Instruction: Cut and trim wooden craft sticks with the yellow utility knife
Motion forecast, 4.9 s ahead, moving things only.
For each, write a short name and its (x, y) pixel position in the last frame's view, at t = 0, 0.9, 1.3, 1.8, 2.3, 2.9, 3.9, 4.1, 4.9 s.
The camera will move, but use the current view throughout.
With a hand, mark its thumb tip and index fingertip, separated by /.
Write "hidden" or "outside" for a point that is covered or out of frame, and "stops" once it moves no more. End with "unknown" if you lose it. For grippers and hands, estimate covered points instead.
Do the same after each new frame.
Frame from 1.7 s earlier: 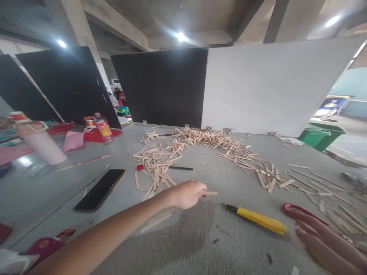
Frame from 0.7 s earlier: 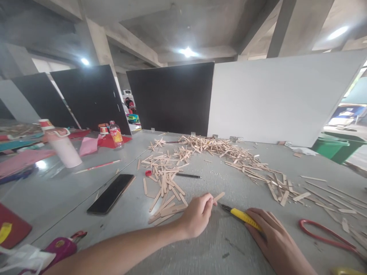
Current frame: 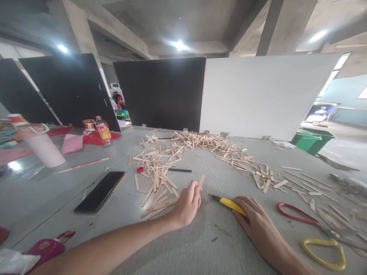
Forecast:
left hand: (200, 185)/(201, 194) (198, 188)/(199, 186) (198, 188)/(199, 187) stops

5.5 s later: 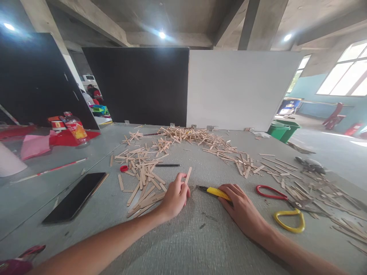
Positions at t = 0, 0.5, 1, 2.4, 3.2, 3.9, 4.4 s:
wooden craft stick: (188, 176) (188, 176) (195, 178) stops
left hand: (188, 182)/(190, 180) (188, 182)/(190, 181) (195, 187)/(197, 186) stops
right hand: (219, 196)/(216, 192) (219, 196)/(216, 192) (225, 205)/(217, 191) (223, 205)/(214, 191) stops

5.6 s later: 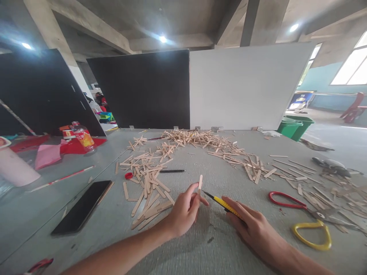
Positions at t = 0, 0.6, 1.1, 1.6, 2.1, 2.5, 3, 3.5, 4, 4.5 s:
yellow utility knife: (227, 206) (225, 205) (224, 209) (224, 209) (224, 211) (225, 215) (224, 213) (224, 210) stops
right hand: (230, 215)/(220, 200) (232, 215)/(221, 198) (233, 218)/(219, 200) (234, 219)/(220, 200) (228, 215)/(216, 201) (227, 215)/(216, 204) (225, 210)/(216, 201) (231, 203)/(216, 199) stops

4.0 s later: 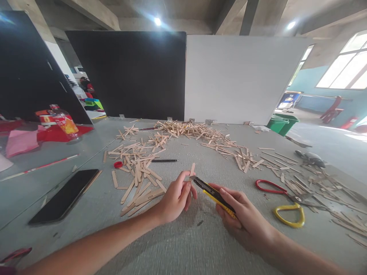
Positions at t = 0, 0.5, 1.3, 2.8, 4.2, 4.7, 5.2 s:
left hand: (193, 181)/(197, 178) (193, 180)/(196, 178) (196, 185)/(196, 181) (191, 179)/(190, 187) (191, 181)/(189, 192) stops
right hand: (221, 188)/(207, 185) (219, 190)/(208, 186) (216, 200)/(206, 190) (219, 186)/(209, 184) stops

